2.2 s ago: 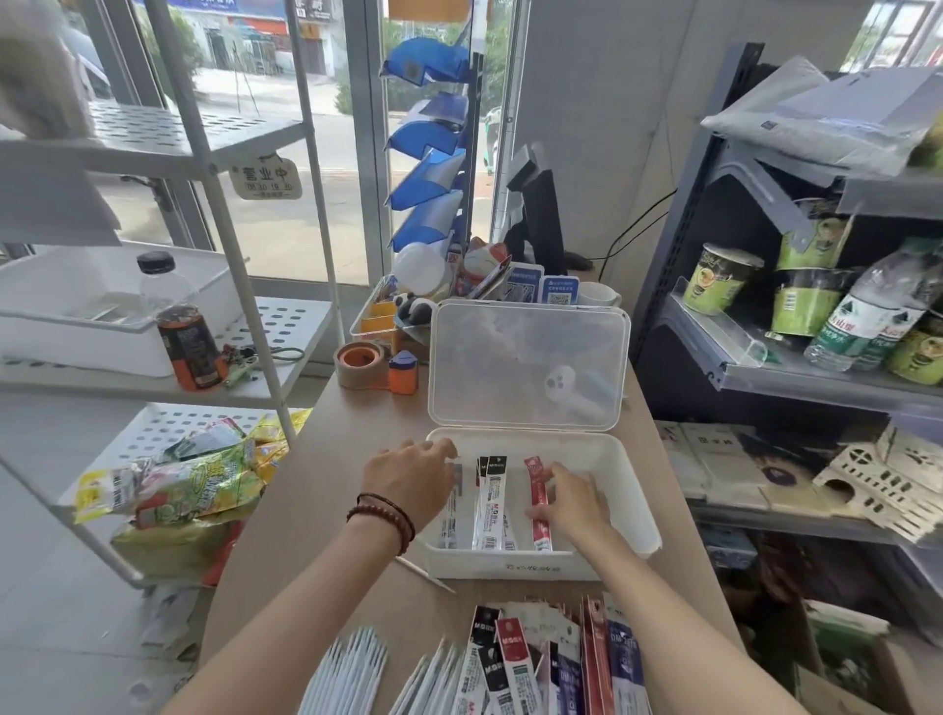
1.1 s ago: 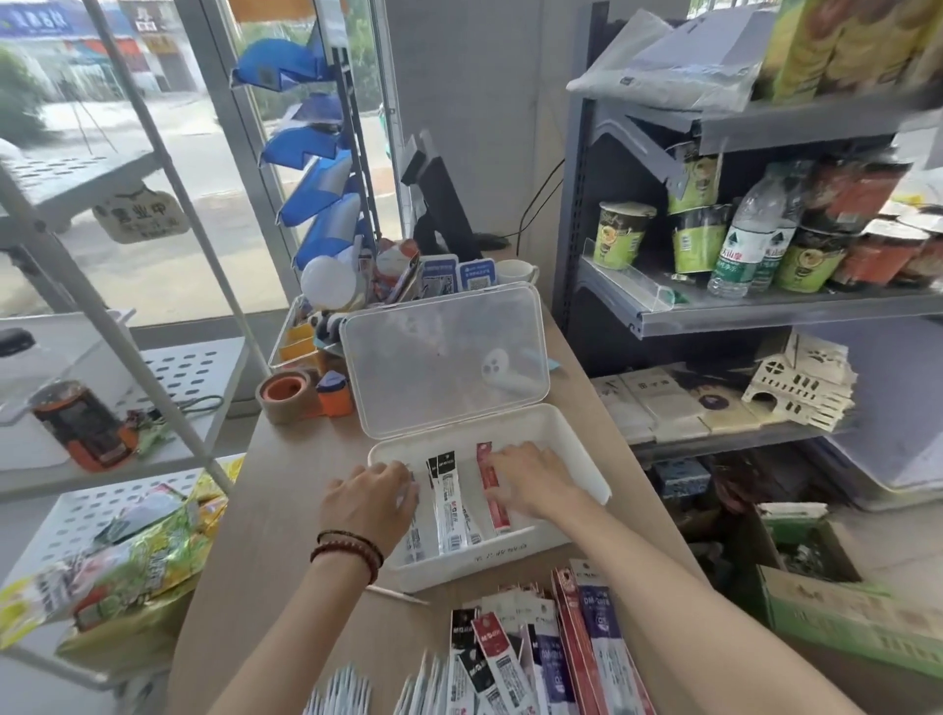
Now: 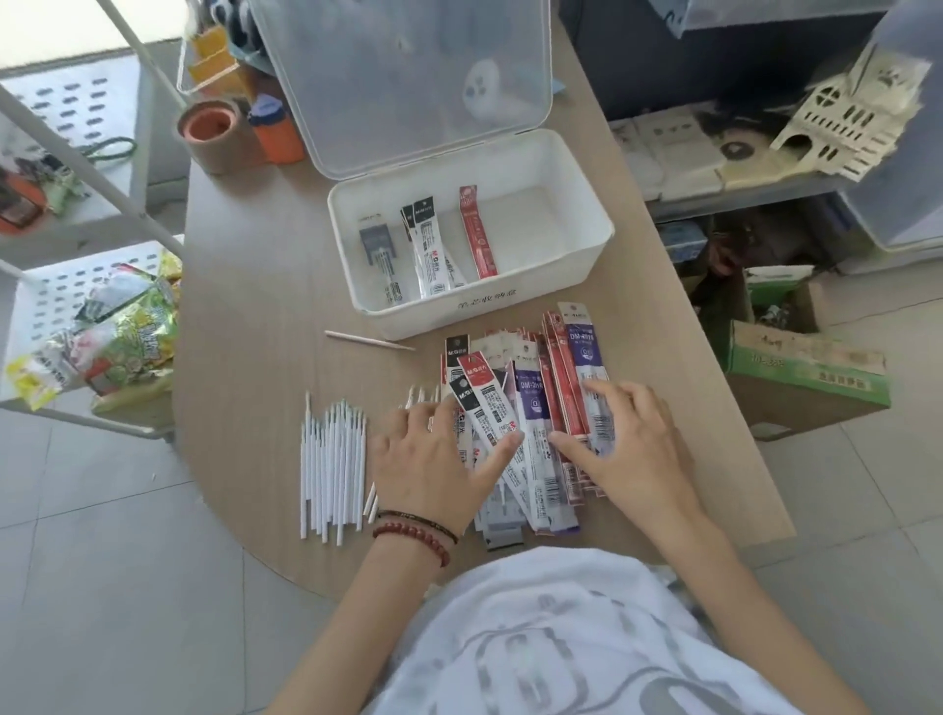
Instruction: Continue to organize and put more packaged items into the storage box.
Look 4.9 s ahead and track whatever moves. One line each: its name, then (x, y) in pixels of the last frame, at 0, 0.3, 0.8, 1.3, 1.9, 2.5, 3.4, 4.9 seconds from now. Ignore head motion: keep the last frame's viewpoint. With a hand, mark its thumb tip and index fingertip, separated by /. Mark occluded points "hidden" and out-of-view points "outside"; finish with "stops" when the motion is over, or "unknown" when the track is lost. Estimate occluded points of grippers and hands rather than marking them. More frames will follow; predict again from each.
bunch of assorted refill packets: (498, 435) (500, 406) (499, 406) (486, 402) (444, 379) (424, 359) (367, 377) (355, 303)
purple-label refill packet: (539, 438) (539, 438) (539, 438) (500, 411) (454, 380) (441, 350) (385, 318) hidden
wide red-label refill packet: hidden hidden hidden hidden hidden hidden (369, 335) (371, 243)
gray-blue refill packet: hidden hidden hidden hidden hidden hidden (329, 343) (304, 266)
red-topped white refill packet: (494, 410) (501, 396) (501, 397) (483, 381) hidden hidden hidden hidden
left hand: (516, 432)/(452, 394) (563, 431)/(468, 376) (569, 445)/(466, 375) (517, 435)/(465, 381) (485, 409)/(471, 389) (472, 363)/(457, 345) (377, 351)/(365, 341) (344, 251)/(345, 265)
right hand: (548, 433)/(585, 374) (538, 432)/(583, 367) (554, 421)/(578, 366) (549, 429)/(577, 374) (503, 403)/(513, 373) (452, 387)/(473, 354) (423, 346)/(432, 332) (355, 215)/(368, 225)

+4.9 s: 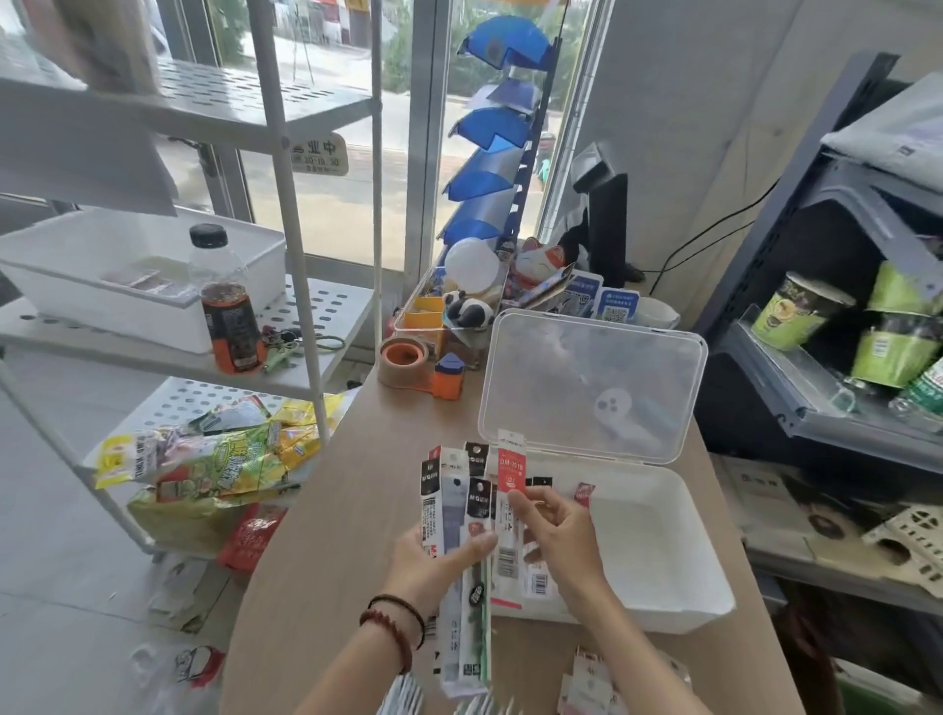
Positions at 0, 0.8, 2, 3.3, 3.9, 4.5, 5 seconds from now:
bunch of assorted refill packets: (457, 553) (444, 533) (506, 536) (518, 499) (514, 498) (507, 508) (438, 521)
black-topped refill packet: (477, 538) (463, 535) (591, 517) (552, 532) (554, 534) hidden hidden
gray-blue refill packet: (454, 523) (439, 509) (514, 520) (525, 492) (525, 491) (535, 501) (498, 509)
left hand: (507, 540)/(478, 528) (485, 521)/(464, 514) (550, 545)/(539, 527) (552, 496)/(528, 489) (549, 498)/(527, 487) (545, 508)/(532, 496) (465, 502)/(468, 514)
right hand: (508, 493)/(509, 499) (495, 538)/(497, 500) (574, 529)/(589, 543) (538, 549)/(545, 515) (549, 525)/(543, 518) (539, 536)/(549, 508) (498, 543)/(513, 509)

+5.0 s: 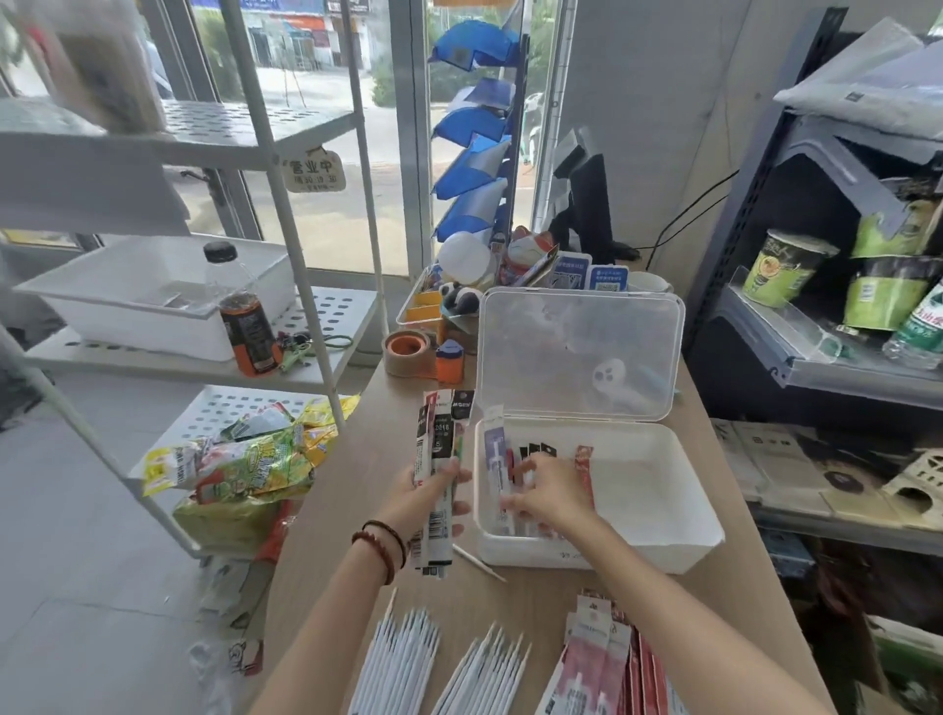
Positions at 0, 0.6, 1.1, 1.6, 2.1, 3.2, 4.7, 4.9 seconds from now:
bunch of assorted refill packets: (438, 479) (436, 473) (507, 479) (497, 476) stops
black-topped refill packet: hidden hidden (536, 464) (575, 454) (545, 487) hidden hidden hidden
black-topped refill packet: hidden hidden hidden hidden hidden (532, 473) (538, 478) (545, 488)
wide black-label refill packet: (443, 464) (445, 458) (521, 460) (509, 456) (508, 463) stops
left hand: (460, 461)/(465, 472) (465, 467)/(459, 466) (533, 473)/(526, 477) (522, 456)/(514, 468) stops
right hand: (499, 501)/(513, 471) (500, 476)/(505, 464) (536, 462)/(532, 461) (559, 452)/(570, 456) (535, 497)/(544, 468) (529, 478)/(532, 475) (553, 476)/(545, 450) (548, 471)/(547, 466)

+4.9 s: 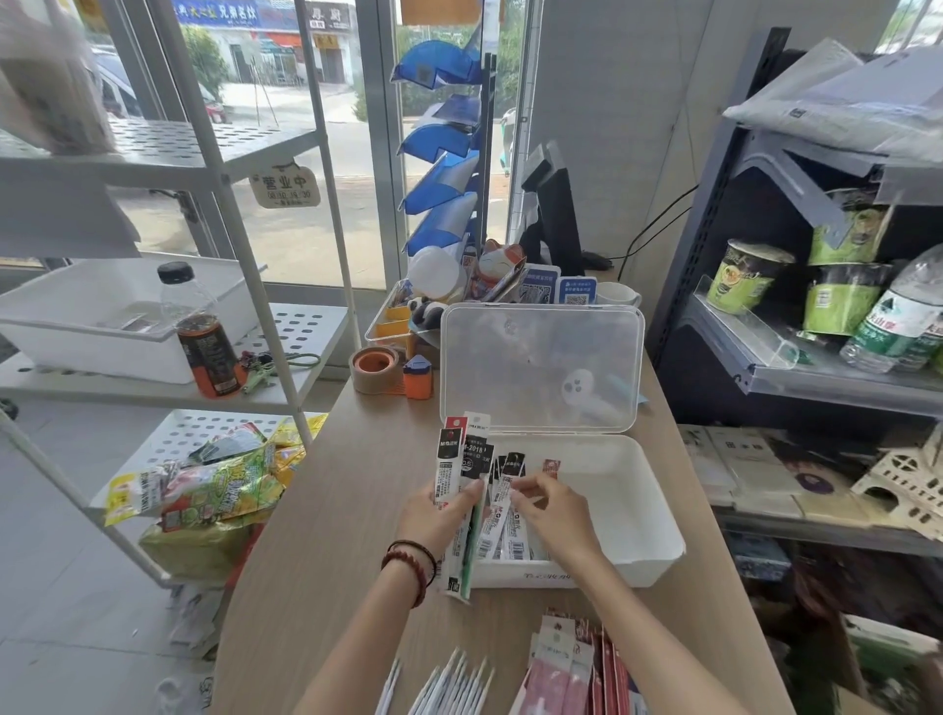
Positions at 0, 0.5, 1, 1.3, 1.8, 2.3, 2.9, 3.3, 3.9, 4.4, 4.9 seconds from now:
bunch of assorted refill packets: (460, 501) (461, 500) (456, 486) (456, 490) (450, 492) (442, 486) (458, 485) (386, 485) (390, 502) (439, 480) hidden
green and black refill packet: hidden (470, 537) (497, 507) (527, 499) (516, 507) (515, 508) hidden hidden hidden hidden hidden
wide black-label refill packet: (471, 484) (472, 480) (468, 482) (468, 483) (460, 491) (460, 479) (476, 488) (470, 490) (464, 509) hidden hidden
red-topped white refill packet: hidden hidden hidden hidden hidden hidden hidden hidden hidden (452, 475) (535, 488)
black-topped refill packet: hidden hidden hidden hidden hidden (422, 489) (443, 482) (383, 492) (387, 506) (435, 484) (480, 480)
left hand: (480, 479)/(476, 488) (484, 479)/(477, 489) (482, 481)/(479, 487) (482, 482)/(481, 490) (473, 475)/(474, 490) (467, 478)/(459, 477) (483, 474)/(476, 474) (411, 461)/(409, 496) (393, 495)/(395, 496) (447, 474)/(438, 473) (493, 462)/(484, 464)
right hand: (514, 488)/(513, 483) (496, 491)/(518, 482) (497, 484)/(500, 492) (525, 466)/(527, 484) (514, 505)/(518, 469) (509, 472)/(513, 462) (479, 493)/(484, 487) (478, 492)/(483, 464) (468, 512)/(468, 490) (457, 475)/(461, 470) (534, 488)/(544, 465)

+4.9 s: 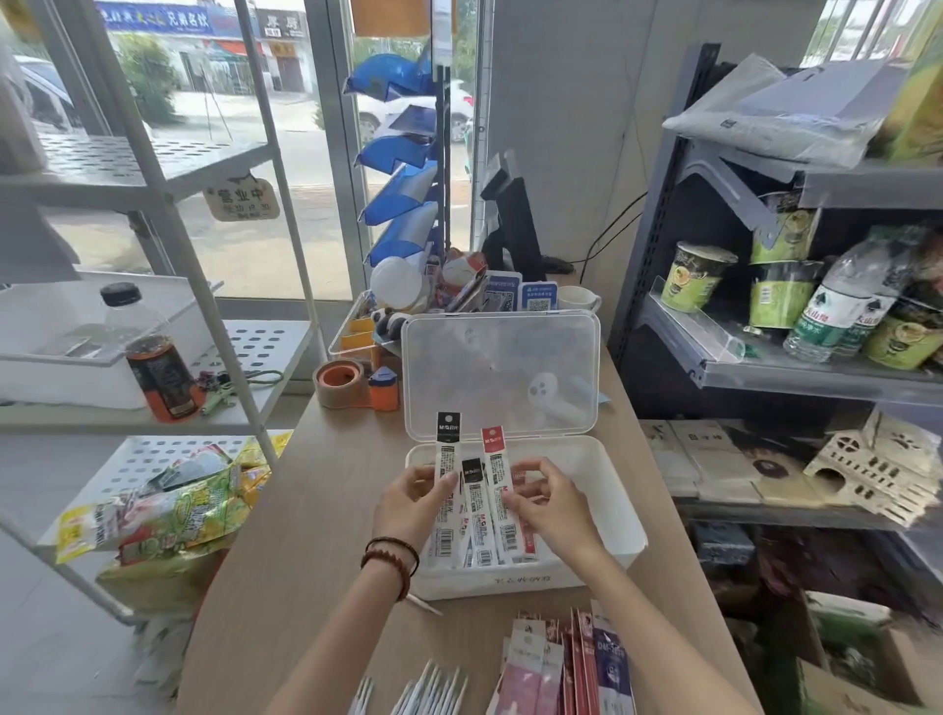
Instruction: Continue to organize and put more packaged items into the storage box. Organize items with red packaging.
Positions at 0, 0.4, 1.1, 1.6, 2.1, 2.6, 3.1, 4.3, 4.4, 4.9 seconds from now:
red-topped white refill packet: (501, 494) (486, 516) hidden hidden hidden hidden hidden hidden hidden hidden
black-topped refill packet: (445, 489) (443, 505) (469, 487) (477, 512) stops
bunch of red refill packets: (527, 677) (527, 677) (527, 677) (527, 677) (527, 677) (527, 677) outside (500, 701) (500, 700) (489, 704)
left hand: (457, 470)/(449, 474) (453, 491)/(450, 484) (466, 479)/(461, 474) (421, 493)/(423, 487) (407, 592)/(407, 579) outside/(508, 693) outside/(501, 663) outside/(481, 683) outside/(486, 693) outside/(508, 703)
right hand: (499, 493)/(509, 470) (481, 523)/(484, 497) (468, 500)/(482, 475) (475, 526)/(493, 501) (516, 590)/(517, 570) outside/(624, 688) outside/(613, 682) outside/(613, 675) outside/(611, 676) (516, 710)/(523, 688)

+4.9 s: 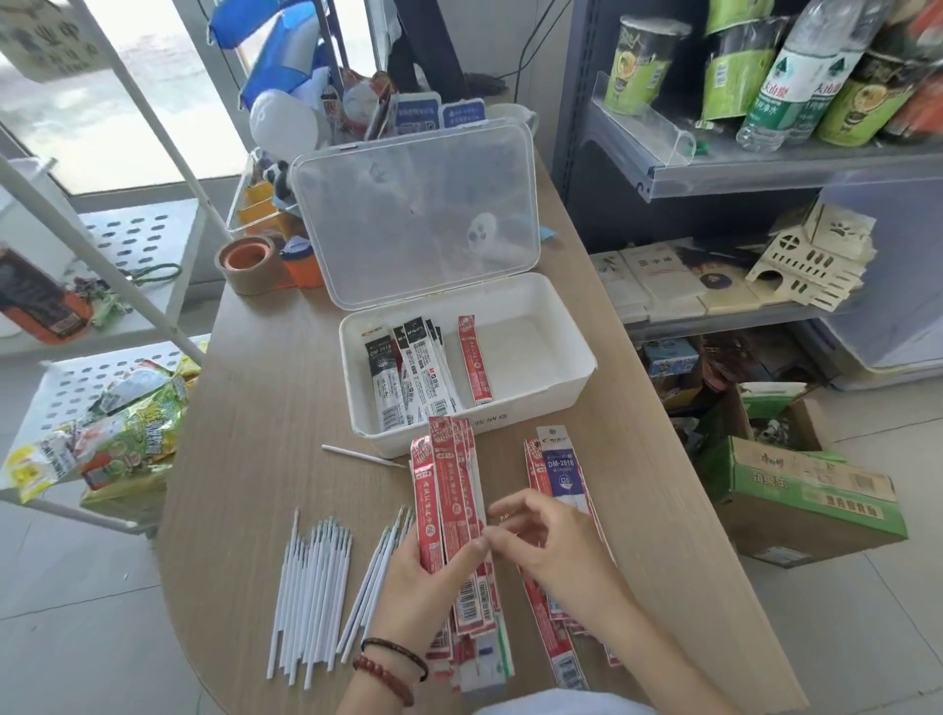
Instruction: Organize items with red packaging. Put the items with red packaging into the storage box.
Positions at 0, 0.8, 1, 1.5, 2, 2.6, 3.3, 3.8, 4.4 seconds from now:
bunch of red refill packets: (454, 531) (471, 572) (477, 570) (462, 556) (396, 451) (394, 325) (417, 329) (432, 352) (405, 338)
red pen refill packet: hidden hidden (496, 582) (518, 563) (509, 494) (485, 334) (477, 363) (484, 378) hidden
red pen refill packet: hidden hidden hidden (483, 550) (422, 436) (413, 309) (435, 321) (459, 345) (479, 362)
left hand: (491, 541)/(475, 524) (521, 624)/(492, 562) (531, 631)/(497, 559) (499, 584)/(476, 549) (442, 472)/(414, 447) (429, 329)/(406, 318) (449, 339)/(431, 325) (469, 352)/(447, 330) (443, 340)/(422, 328)
right hand: (482, 529)/(487, 511) (477, 577)/(498, 544) (479, 574)/(504, 532) (503, 543)/(515, 520) (495, 471)/(516, 447) (487, 332)/(487, 306) (481, 365)/(476, 356) (450, 325)/(461, 331) (482, 370)/(488, 357)

